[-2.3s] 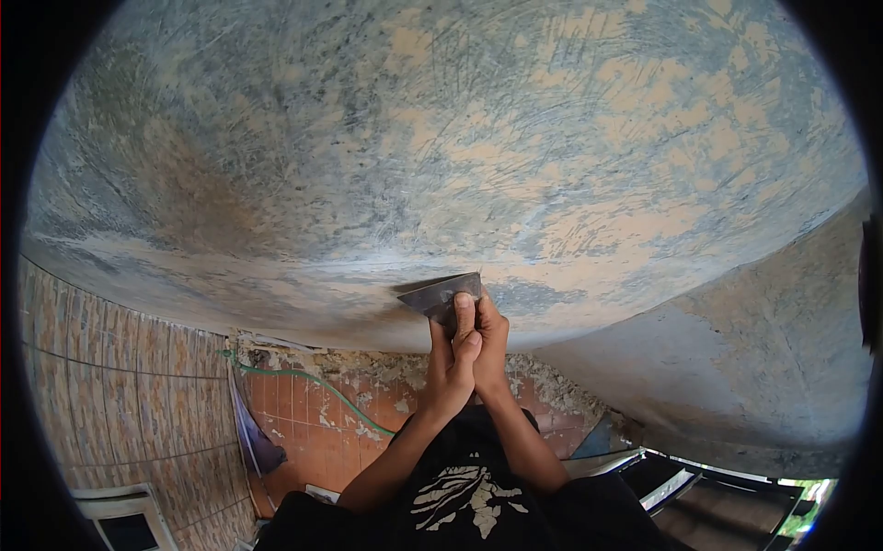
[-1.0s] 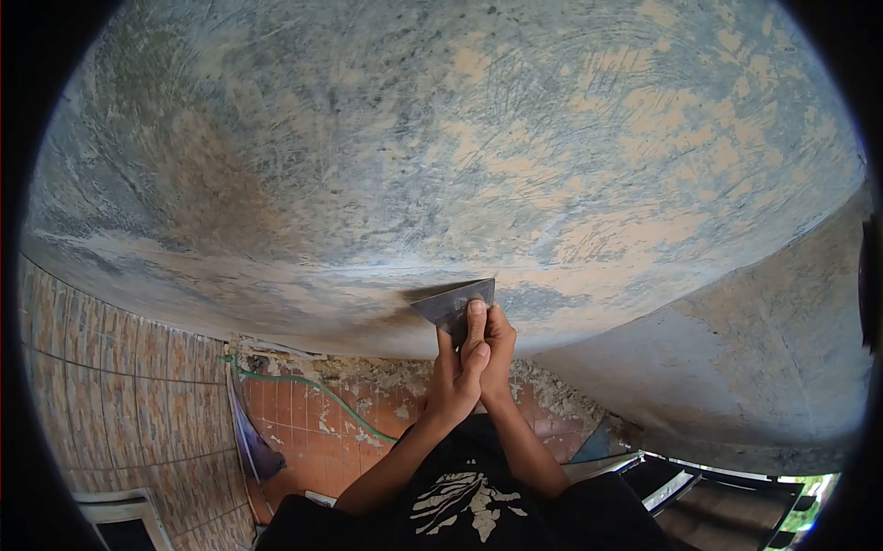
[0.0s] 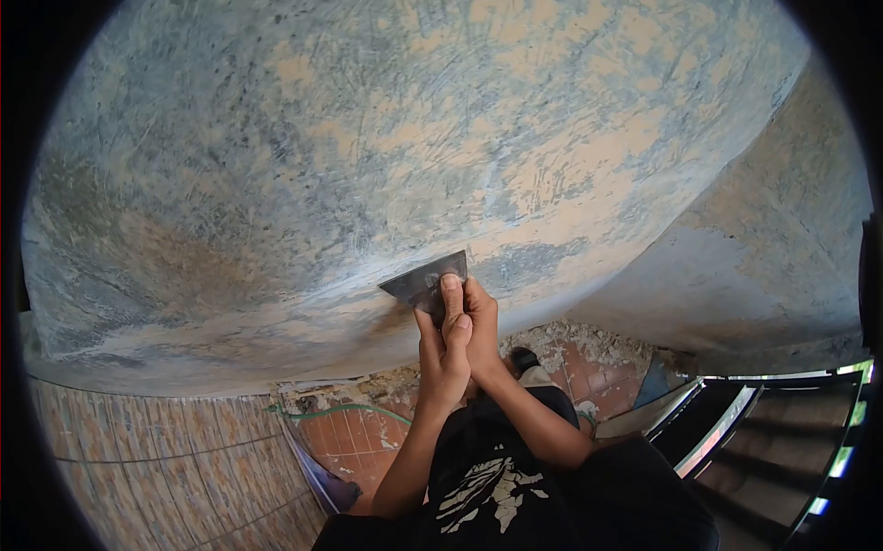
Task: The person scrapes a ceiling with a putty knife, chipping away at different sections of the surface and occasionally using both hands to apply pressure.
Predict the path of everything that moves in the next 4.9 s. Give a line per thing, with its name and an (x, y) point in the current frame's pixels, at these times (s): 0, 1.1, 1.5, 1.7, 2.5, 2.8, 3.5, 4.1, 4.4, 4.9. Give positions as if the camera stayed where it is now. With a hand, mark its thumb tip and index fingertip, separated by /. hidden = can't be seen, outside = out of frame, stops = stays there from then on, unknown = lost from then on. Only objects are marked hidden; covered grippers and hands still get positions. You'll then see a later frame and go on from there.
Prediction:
metal putty knife: (429, 284) (436, 281) (435, 282) (436, 282) (430, 282) (429, 277) (453, 285) (466, 280) stops
left hand: (463, 316)/(439, 283) (471, 317)/(446, 280) (471, 317)/(451, 286) (469, 313)/(445, 280) (472, 309)/(438, 278) (463, 318)/(441, 284) (481, 313)/(462, 287) (498, 312)/(476, 281) (498, 310)/(472, 281) (500, 305)/(468, 274)
right hand: (450, 279)/(453, 305) (457, 279)/(458, 304) (459, 277)/(461, 304) (456, 276)/(462, 304) (452, 272)/(454, 300) (450, 276)/(455, 305) (470, 282)/(469, 296) (487, 274)/(486, 298) (484, 277)/(486, 302) (479, 279)/(485, 300)

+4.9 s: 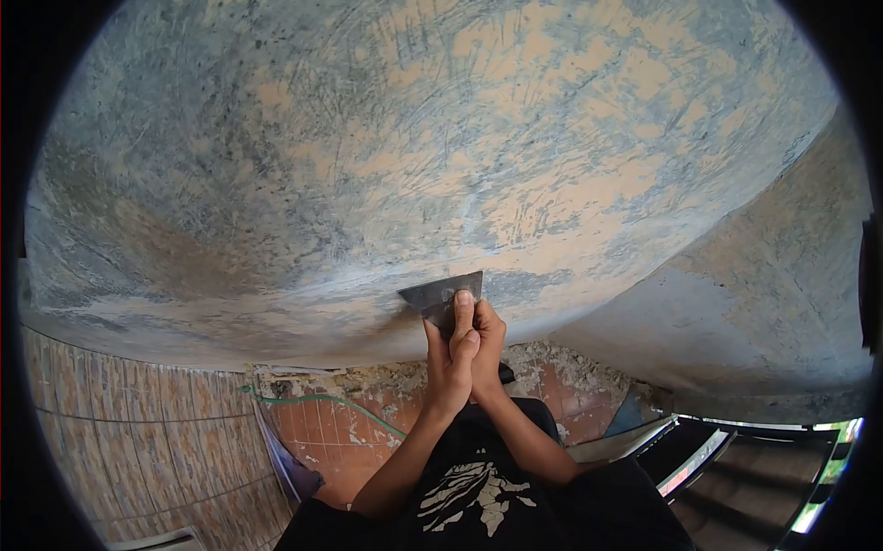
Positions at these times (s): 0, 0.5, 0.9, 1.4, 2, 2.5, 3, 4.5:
metal putty knife: (444, 296) (438, 299) (442, 299) (449, 298) (453, 300) (476, 311) (531, 282) (521, 279)
left hand: (473, 327)/(447, 291) (471, 335)/(444, 292) (470, 334)/(450, 294) (474, 330)/(455, 294) (480, 336)/(459, 298) (474, 340)/(511, 313) (483, 360)/(502, 342) (455, 349)/(469, 341)
right hand: (457, 298)/(461, 318) (459, 295)/(465, 327) (459, 300)/(466, 325) (461, 301)/(469, 321) (468, 302)/(472, 324) (492, 340)/(488, 316) (539, 284)/(549, 299) (538, 266)/(519, 288)

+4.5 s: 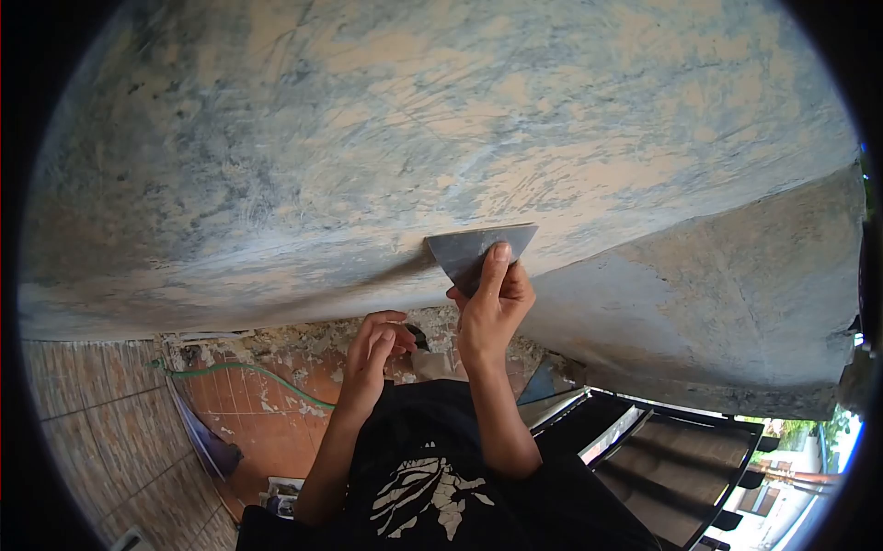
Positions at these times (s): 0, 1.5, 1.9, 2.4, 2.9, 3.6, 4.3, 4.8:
metal putty knife: (479, 255) (353, 276) (349, 270) (353, 265) (358, 270) (374, 272) (422, 269) (440, 268)
left hand: (389, 329)/(403, 318) (348, 291)/(355, 270) (346, 295)/(354, 275) (350, 292)/(358, 271) (354, 288)/(363, 273) (372, 283)/(385, 283) (417, 282)/(425, 282) (439, 276)/(445, 273)
right hand: (502, 242)/(475, 264) (373, 273)/(361, 295) (368, 277)/(355, 284) (372, 275)/(358, 282) (378, 272)/(364, 284) (394, 274)/(379, 287) (437, 268)/(424, 292) (454, 262)/(440, 287)

